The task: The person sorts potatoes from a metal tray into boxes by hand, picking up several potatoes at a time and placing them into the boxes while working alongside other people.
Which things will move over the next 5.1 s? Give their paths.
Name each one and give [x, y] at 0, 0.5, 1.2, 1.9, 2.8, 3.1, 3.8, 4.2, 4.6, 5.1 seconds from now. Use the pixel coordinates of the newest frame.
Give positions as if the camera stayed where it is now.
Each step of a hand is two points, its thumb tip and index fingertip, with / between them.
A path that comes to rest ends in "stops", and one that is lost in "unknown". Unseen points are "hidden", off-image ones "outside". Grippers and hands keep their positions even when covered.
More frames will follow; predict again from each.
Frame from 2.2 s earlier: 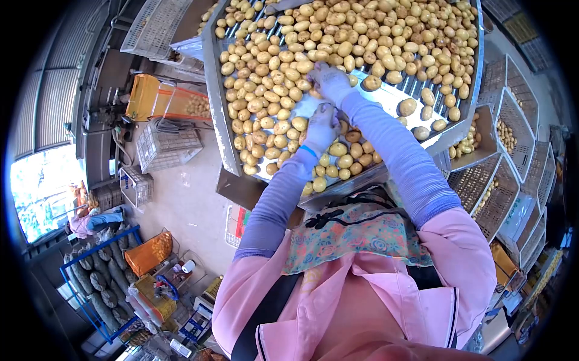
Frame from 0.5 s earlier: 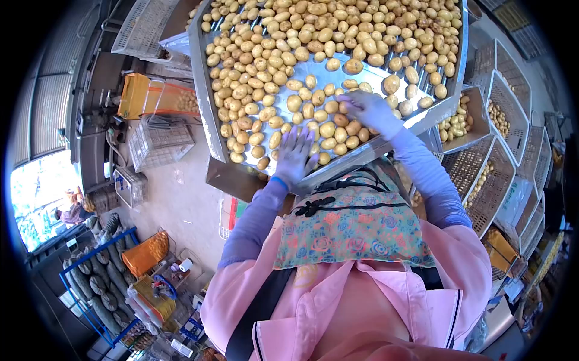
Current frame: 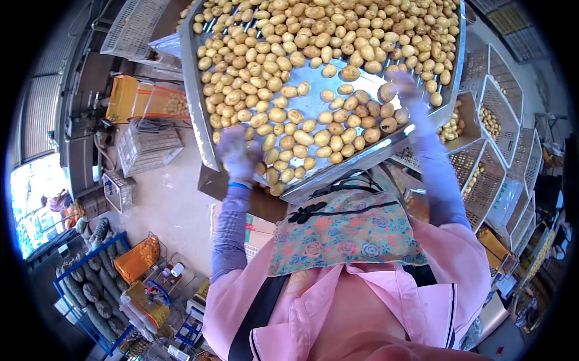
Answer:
large brownish potato: [349, 73] [349, 73] [349, 73] [349, 73] [349, 73] [349, 73] [349, 73] [349, 73] [344, 84] hidden
small yellow potato: hidden [357, 120] [442, 100] hidden hidden hidden hidden hidden hidden hidden
left hand: [272, 146]/[259, 126] [341, 138]/[328, 113] [295, 127]/[281, 108] [395, 143]/[390, 122] [277, 154]/[263, 135] [319, 136]/[304, 116] [337, 116]/[321, 95] [282, 148]/[272, 128] [325, 156]/[317, 132] [352, 77]/[351, 62]
right hand: [363, 91]/[356, 84] [363, 119]/[364, 104] [436, 99]/[441, 89] [410, 128]/[399, 120] [304, 105]/[298, 101] [316, 77]/[315, 70] [423, 208]/[425, 203] [373, 141]/[372, 120] [345, 87]/[343, 75] [456, 102]/[463, 94]

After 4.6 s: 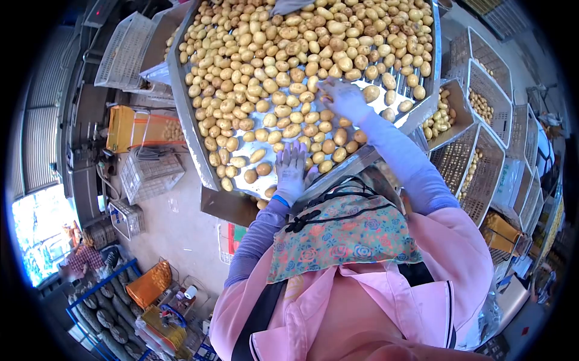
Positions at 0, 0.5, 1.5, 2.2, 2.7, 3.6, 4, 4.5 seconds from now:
large oval yellow potato: [370, 93] [370, 93] [370, 93] [383, 108] [441, 111] hidden hidden hidden
handful of yellow potatoes: hidden hidden hidden hidden hidden [361, 88] [382, 87] [362, 102]
left hand: [314, 166]/[303, 143] [330, 85]/[328, 70] [275, 169]/[279, 150] [273, 160]/[259, 142] [324, 148]/[315, 126] [317, 134]/[299, 119] [321, 72]/[322, 58] [322, 89]/[317, 77]
right hand: [324, 96]/[320, 84] [433, 91]/[439, 83] [418, 194]/[415, 187] [374, 108]/[380, 94] [433, 109]/[440, 95] [359, 93]/[364, 77] [374, 87]/[380, 70] [359, 109]/[358, 83]

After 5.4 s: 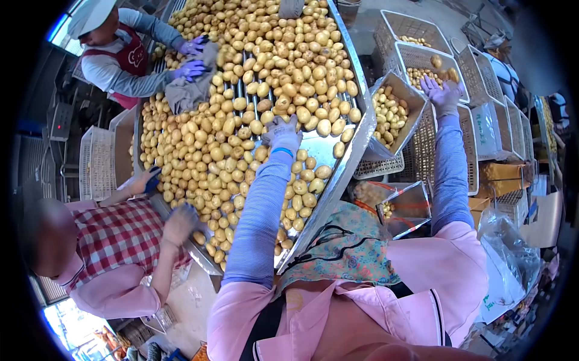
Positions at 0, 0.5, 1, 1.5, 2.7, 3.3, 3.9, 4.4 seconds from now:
handful of yellow potatoes: hidden [317, 105] [338, 162] hidden hidden hidden hidden hidden
left hand: [302, 132]/[293, 115] [298, 137]/[293, 125] [353, 176]/[347, 151] [312, 224]/[305, 202] [270, 249]/[249, 238] [245, 220]/[223, 216] [265, 243]/[247, 231] [273, 237]/[252, 226]
right hand: [449, 76]/[437, 70] [323, 109]/[318, 102] [353, 155]/[338, 144] [447, 80]/[445, 73] [305, 206]/[287, 190] [302, 168]/[296, 158] [287, 224]/[273, 211] [272, 174]/[264, 164]

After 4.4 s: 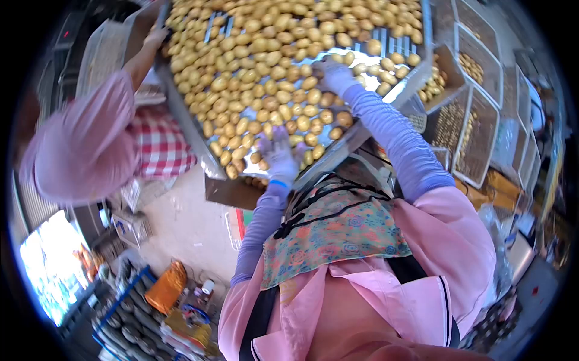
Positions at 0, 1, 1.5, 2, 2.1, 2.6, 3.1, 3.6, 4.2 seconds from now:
left hand: [299, 146]/[279, 127] [258, 157]/[244, 141] [270, 104]/[250, 93] [277, 151]/[259, 137] [292, 144]/[275, 127] [259, 141]/[238, 128] [302, 152]/[294, 131] [278, 133]/[266, 112] [291, 155]/[280, 136]
right hand: [319, 78]/[314, 66] [290, 169]/[274, 158] [342, 56]/[341, 39] [321, 86]/[311, 72] [310, 88]/[301, 77] [398, 66]/[402, 54] [340, 125]/[328, 101] [376, 65]/[380, 50] [319, 132]/[307, 114]

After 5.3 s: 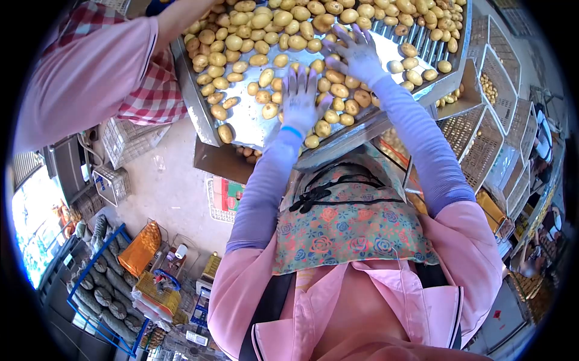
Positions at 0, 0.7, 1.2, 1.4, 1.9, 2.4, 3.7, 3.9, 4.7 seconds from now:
blemished yellow potato: [376, 98] [376, 98] [376, 98] [373, 98] [352, 116] [328, 135] [328, 135] [328, 135] hidden
left hand: [328, 89]/[310, 63] [277, 94]/[258, 73] [342, 82]/[335, 59] [320, 120]/[314, 94] [295, 82]/[276, 64] [300, 78]/[280, 58] [303, 52]/[280, 37] [334, 96]/[332, 75] [379, 109]/[383, 99]
right hand: [330, 56]/[328, 34] [304, 144]/[289, 136] [343, 41]/[344, 26] [354, 76]/[348, 54] [327, 109]/[316, 89] [379, 84]/[386, 64] [368, 1]/outside [336, 37]/[335, 21] [424, 125]/[426, 113]

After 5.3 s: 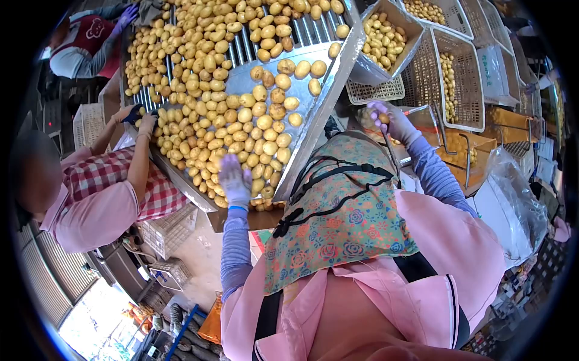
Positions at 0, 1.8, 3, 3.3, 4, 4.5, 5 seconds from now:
handful of large potatoes: hidden [297, 60] [329, 68] [349, 78] hidden hidden hidden
left hand: [248, 165]/[231, 152] [218, 140]/[197, 142] [298, 109]/[306, 92] [345, 90]/[350, 71] [237, 135]/[215, 134] [226, 143]/[205, 145] [264, 164]/[249, 151]
right hand: [376, 113]/[370, 108] [287, 55]/[282, 50] [337, 49]/[319, 61] [363, 66]/[338, 68] [321, 49]/[316, 38] [262, 34]/[260, 18] [285, 110]/[267, 93]

